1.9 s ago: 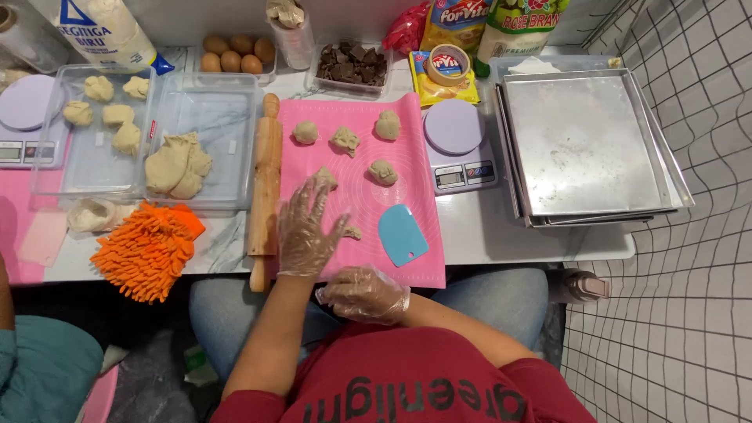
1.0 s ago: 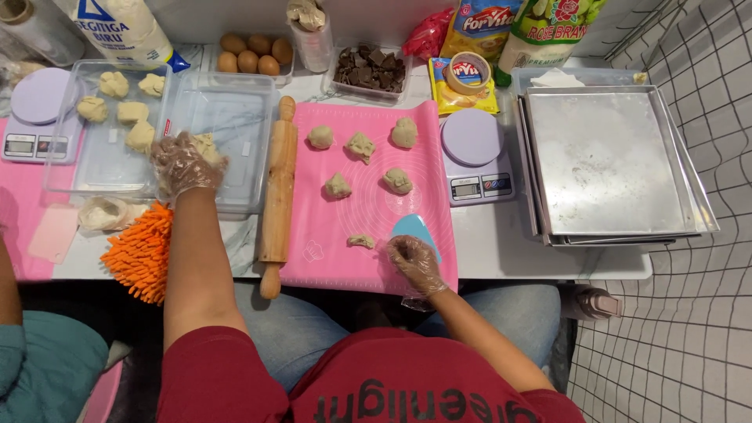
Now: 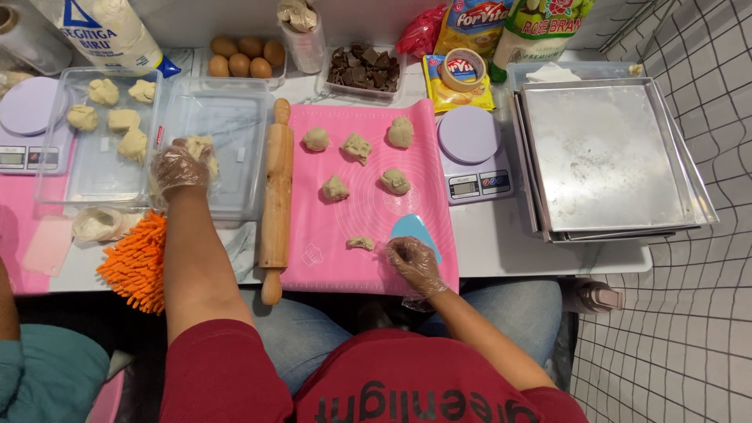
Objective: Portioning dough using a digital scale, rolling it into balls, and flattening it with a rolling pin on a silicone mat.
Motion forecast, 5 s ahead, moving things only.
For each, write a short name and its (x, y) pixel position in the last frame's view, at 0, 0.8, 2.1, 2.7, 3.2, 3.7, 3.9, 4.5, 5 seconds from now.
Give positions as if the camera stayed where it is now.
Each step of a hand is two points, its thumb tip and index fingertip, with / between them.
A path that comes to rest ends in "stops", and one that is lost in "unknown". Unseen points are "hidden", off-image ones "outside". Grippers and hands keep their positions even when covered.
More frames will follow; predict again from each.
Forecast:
large lump of dough: (190, 161) (192, 163) (190, 159) (190, 160) (193, 160) (190, 161) (190, 164) (198, 169) (182, 185)
round portion of dough: hidden hidden hidden hidden hidden (157, 123) (147, 125) (161, 106) (264, 160)
left hand: (209, 145)/(182, 147) (212, 171)/(187, 134) (186, 131)/(176, 140) (188, 139)/(186, 143) (182, 140)/(182, 133) (188, 136)/(152, 127) (172, 133)/(133, 121) (186, 107)/(140, 103) (286, 171)/(261, 137)
right hand: (387, 251)/(388, 245) (385, 252)/(387, 246) (388, 250)/(389, 243) (386, 250)/(387, 244) (387, 248)/(387, 244) (389, 246)/(387, 242) (388, 247)/(388, 245) (384, 247)/(386, 244) (397, 235)/(397, 220)

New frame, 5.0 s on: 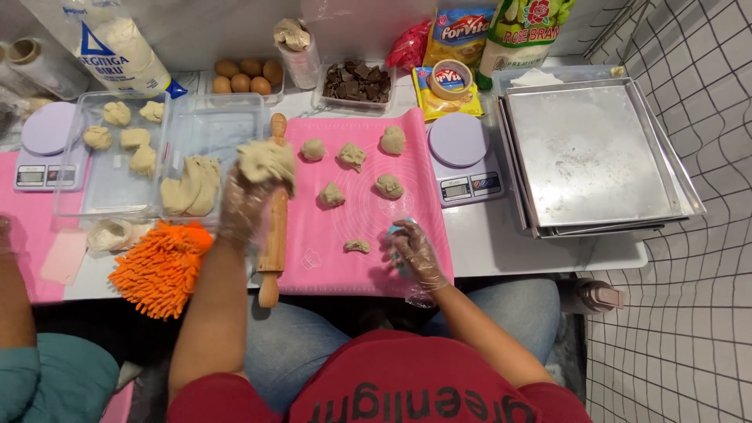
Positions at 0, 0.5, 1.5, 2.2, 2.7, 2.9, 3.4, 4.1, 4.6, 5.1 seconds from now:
round portion of dough: (266, 163) (391, 267) (387, 236) (366, 230) (367, 236) stops
left hand: (287, 175)/(263, 144) (393, 316)/(375, 230) (360, 255)/(350, 229) (348, 235)/(320, 208) (345, 229)/(298, 199) (340, 226)/(291, 197) (421, 319)/(393, 266) (422, 299)/(422, 293) (366, 248)/(352, 223) (366, 243)/(365, 233)
right hand: (395, 234)/(395, 220) (400, 243)/(390, 227) (380, 243)/(391, 214) (351, 240)/(361, 205) (339, 286)/(344, 266) (340, 291)/(339, 289) (454, 233)/(423, 186) (448, 233)/(430, 186) (371, 255)/(375, 230) (369, 256)/(365, 233)

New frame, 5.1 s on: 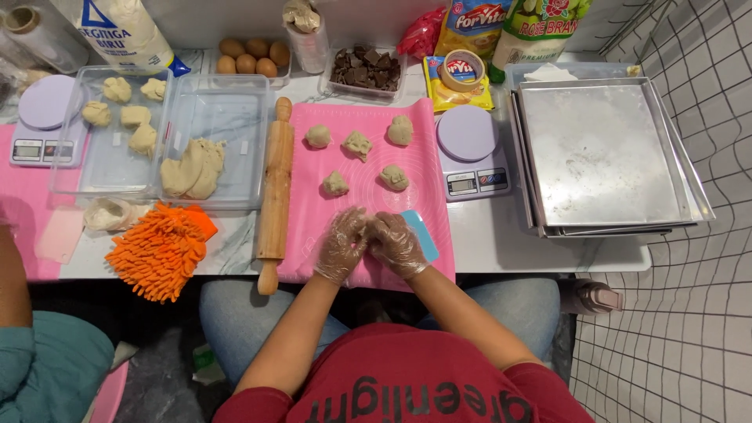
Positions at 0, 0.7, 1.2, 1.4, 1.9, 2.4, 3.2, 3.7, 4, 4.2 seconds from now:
round portion of dough: (369, 228) (363, 227) (360, 230) (358, 233) (366, 227) (397, 218) (431, 233) (428, 224) (436, 211) (437, 217)
left hand: (368, 233)/(368, 223) (364, 228)/(359, 225) (360, 227)/(360, 223) (359, 225)/(357, 222) (360, 226)/(354, 225) (352, 223)/(346, 227) (362, 231)/(342, 212) stops
right hand: (370, 247)/(367, 223) (361, 232)/(367, 224) (356, 237)/(364, 223) (355, 241)/(363, 223) (362, 227)/(365, 224) (400, 204)/(399, 204) (448, 201)/(445, 219) (432, 200)/(439, 212) (430, 206)/(438, 184) (455, 198)/(438, 200)

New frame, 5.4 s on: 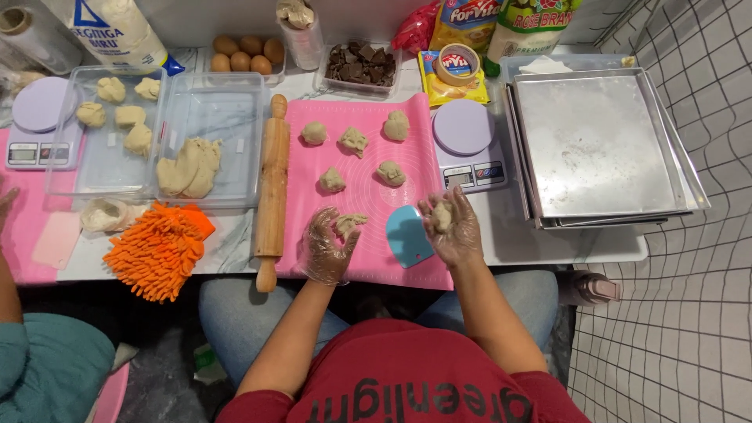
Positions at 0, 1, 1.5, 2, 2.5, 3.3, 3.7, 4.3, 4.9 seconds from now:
round portion of dough: (442, 216) (466, 121) (468, 108) (468, 108) (468, 111) stops
right hand: (454, 191)/(445, 197) (459, 127)/(460, 112) (430, 174)/(439, 184) (388, 229)/(403, 243) (460, 125)/(476, 108) (459, 115)/(463, 121) (468, 145)/(468, 140) (510, 176)/(527, 173) (495, 172)/(515, 163)

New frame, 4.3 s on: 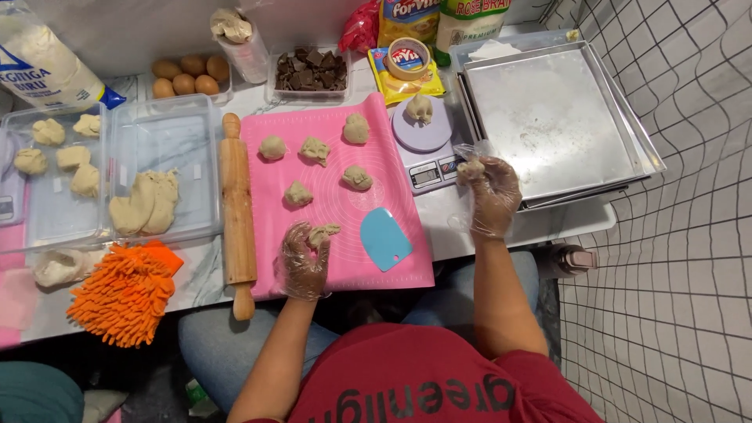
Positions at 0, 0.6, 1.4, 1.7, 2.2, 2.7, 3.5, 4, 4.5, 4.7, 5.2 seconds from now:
right hand: (470, 164)/(486, 160) (455, 163)/(473, 151) (422, 99)/(425, 104) (418, 106)/(420, 106) (472, 144)/(483, 132) (500, 156)/(501, 150) (418, 105)/(419, 96) (423, 108)/(426, 116) (438, 137)/(428, 102) (447, 112)/(465, 84) (498, 139)/(502, 135)

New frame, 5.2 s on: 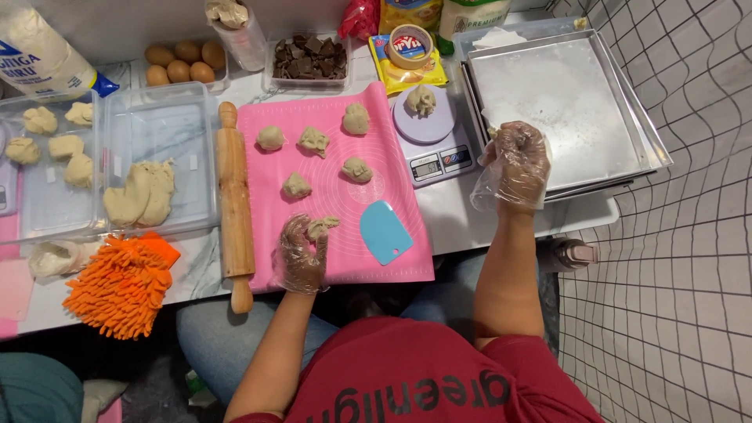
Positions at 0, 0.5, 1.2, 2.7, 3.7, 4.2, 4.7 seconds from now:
round portion of dough: (421, 102) (421, 102) (420, 101) (422, 99) (349, 152) (321, 180) (321, 180)
left hand: (327, 230)/(310, 218) (328, 231)/(310, 219) (328, 230)/(310, 218) (336, 230)/(327, 221) (342, 234)/(334, 222) (330, 231)/(331, 225) (371, 279)/(346, 251)
right hand: (503, 131)/(507, 127) (431, 117)/(439, 113) (427, 108)/(432, 111) (415, 111)/(427, 90) (341, 163)/(333, 147) (369, 179)/(393, 139) (415, 241)/(443, 192)

